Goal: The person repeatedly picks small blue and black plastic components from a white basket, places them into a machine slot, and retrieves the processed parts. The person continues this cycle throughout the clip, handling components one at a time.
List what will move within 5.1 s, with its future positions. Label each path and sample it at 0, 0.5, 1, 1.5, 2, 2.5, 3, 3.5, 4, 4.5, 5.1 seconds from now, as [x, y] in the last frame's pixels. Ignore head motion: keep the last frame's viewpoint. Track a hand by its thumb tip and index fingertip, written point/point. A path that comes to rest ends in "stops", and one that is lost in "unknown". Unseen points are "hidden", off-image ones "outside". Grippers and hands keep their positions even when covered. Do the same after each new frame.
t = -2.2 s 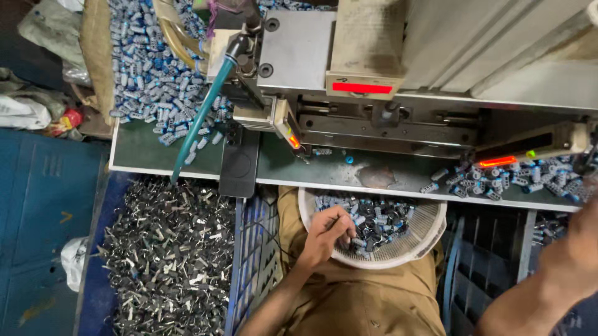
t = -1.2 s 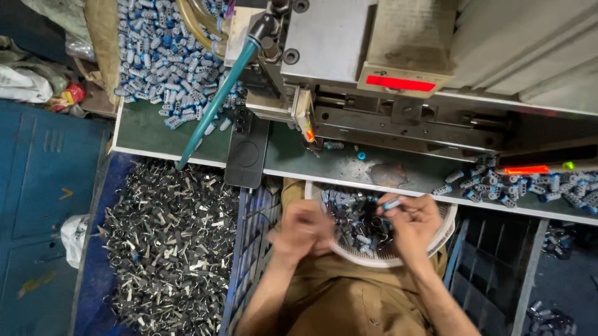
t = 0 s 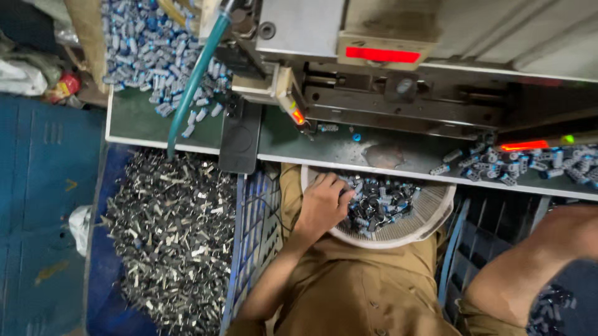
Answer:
small blue-grey plastic component: hidden [366, 196] [381, 191] [398, 180] [407, 76] [400, 77] [400, 77] hidden hidden hidden hidden
small blue-grey plastic component: hidden hidden hidden hidden hidden hidden hidden [349, 193] [403, 176] [413, 69] [408, 70]
left hand: [351, 195]/[345, 192] [366, 204]/[362, 195] [359, 200]/[364, 189] [340, 208]/[345, 205] [323, 200]/[341, 208] [324, 193]/[340, 204] [341, 200]/[352, 210] [346, 202]/[339, 189] [317, 206]/[317, 203] [332, 214]/[342, 216] [357, 216]/[356, 193]
right hand: [525, 174]/[529, 157] [555, 165]/[575, 146] [376, 193]/[381, 182] [393, 183]/[414, 178] [419, 80]/[414, 75] [589, 169]/[596, 147] [585, 183]/[571, 170] [366, 204]/[357, 198] [396, 180]/[413, 173] [425, 71]/[419, 64] [543, 166]/[544, 152]

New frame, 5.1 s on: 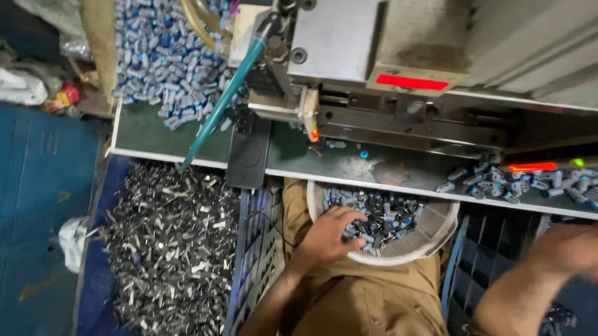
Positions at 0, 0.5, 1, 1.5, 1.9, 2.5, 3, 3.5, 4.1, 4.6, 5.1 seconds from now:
small blue-grey plastic component: hidden hidden [374, 222] [380, 219] [379, 217] [373, 212] [394, 201] [414, 113] [414, 116] [414, 116] hidden
left hand: [363, 244]/[362, 220] [366, 244]/[364, 239] [368, 225]/[372, 219] [371, 223]/[371, 216] [362, 217]/[366, 214] [361, 219]/[358, 215] [352, 225]/[350, 219] [346, 220]/[356, 230] [339, 212]/[346, 225] [351, 220]/[355, 229] [363, 226]/[355, 214]
right hand: [538, 206]/[539, 193] [545, 195]/[557, 180] [376, 228]/[374, 208] [390, 219]/[395, 215] [381, 219]/[389, 212] [378, 215]/[385, 210] [393, 204]/[403, 192] [431, 117]/[428, 112] [580, 205]/[588, 193] [548, 220]/[571, 207] [377, 228]/[370, 223]

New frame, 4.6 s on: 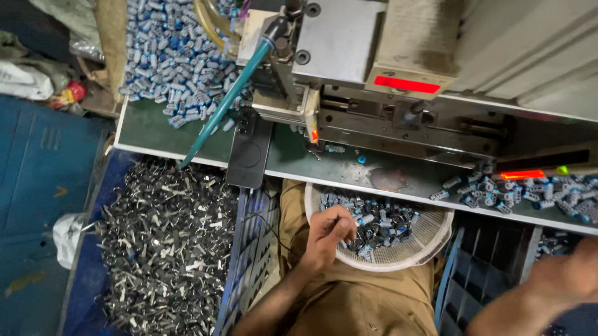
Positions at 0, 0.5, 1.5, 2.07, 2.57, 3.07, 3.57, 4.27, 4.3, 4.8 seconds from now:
small blue-grey plastic component: hidden [358, 216] [414, 116] [404, 121] [404, 121] [404, 121] hidden hidden hidden hidden
small blue-grey plastic component: hidden hidden hidden hidden [348, 231] [343, 221] [375, 226] [411, 195] [417, 187] [405, 111]
left hand: [346, 218]/[351, 228] [358, 224]/[351, 212] [372, 255]/[372, 224] [360, 238]/[358, 233] [345, 232]/[339, 227] [344, 225]/[336, 220] [357, 234]/[352, 223] [357, 238]/[352, 224] [356, 232]/[352, 222] [352, 229]/[358, 241]
right hand: [540, 217]/[561, 204] [372, 227]/[366, 222] [434, 109]/[444, 104] [421, 146]/[410, 138] unknown

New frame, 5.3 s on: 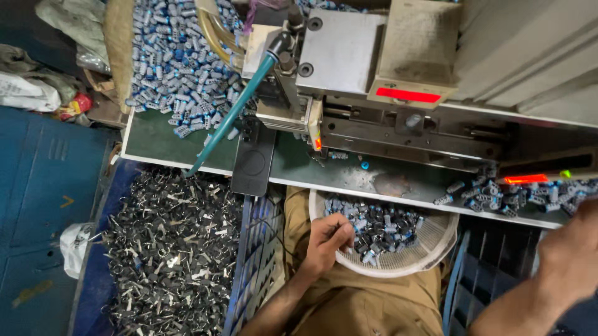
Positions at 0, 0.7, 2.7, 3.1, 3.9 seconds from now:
small blue-grey plastic component: hidden [367, 225] [406, 117] [406, 117] hidden
left hand: [348, 223]/[349, 235] [357, 229]/[355, 231] [347, 171]/[337, 182] [347, 190]/[338, 199] [365, 214]/[358, 190]

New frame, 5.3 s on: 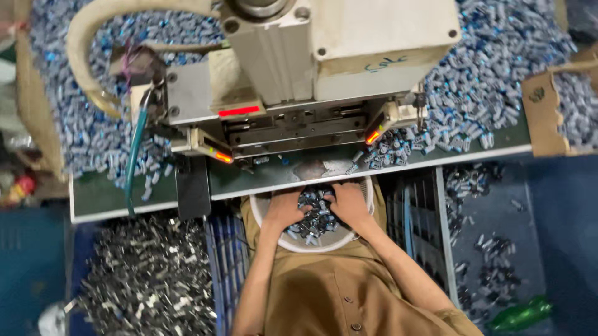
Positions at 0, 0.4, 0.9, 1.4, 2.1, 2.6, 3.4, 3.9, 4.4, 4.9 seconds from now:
small blue-grey plastic component: hidden hidden [306, 207] [319, 192] [288, 119] [286, 117] hidden hidden hidden hidden
small blue-grey plastic component: hidden hidden hidden hidden hidden hidden [296, 209] [294, 212] [289, 132] hidden
left hand: [311, 209]/[306, 182] [311, 209]/[306, 186] [302, 211]/[296, 203] [277, 221]/[275, 211] [273, 211]/[280, 220] [276, 210]/[280, 217] [269, 217]/[259, 204] [276, 226]/[275, 218] [194, 240]/[240, 238] [279, 223]/[278, 218]
right hand: [327, 196]/[333, 186] [333, 195]/[335, 187] [309, 210]/[303, 203] [309, 196]/[316, 189] [278, 133]/[267, 129] [410, 130]/[405, 120] [304, 209]/[303, 202] [302, 210]/[308, 204] [302, 143]/[291, 131] [301, 154]/[289, 141]

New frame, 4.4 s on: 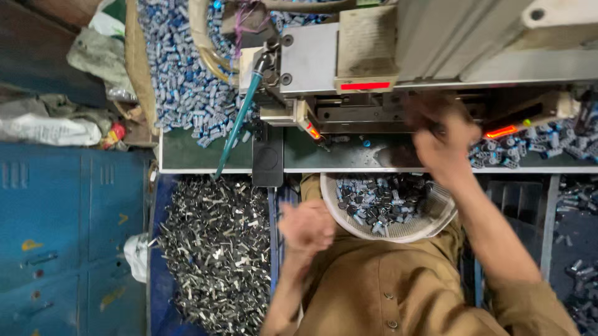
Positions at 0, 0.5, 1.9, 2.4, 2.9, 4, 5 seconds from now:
small blue-grey plastic component: hidden hidden hidden [390, 196] [418, 135] [410, 91] hidden
left hand: [279, 207]/[326, 215] [359, 205]/[356, 199] [376, 204]/[372, 200] [382, 205]/[380, 198] [373, 197]/[378, 194] [371, 188]/[373, 198] [375, 197]/[373, 192]
right hand: [422, 126]/[417, 109] [436, 141]/[430, 124] [390, 203]/[389, 185] [392, 200]/[399, 189] [428, 132]/[433, 133] [565, 125]/[586, 113] [389, 194]/[398, 180]

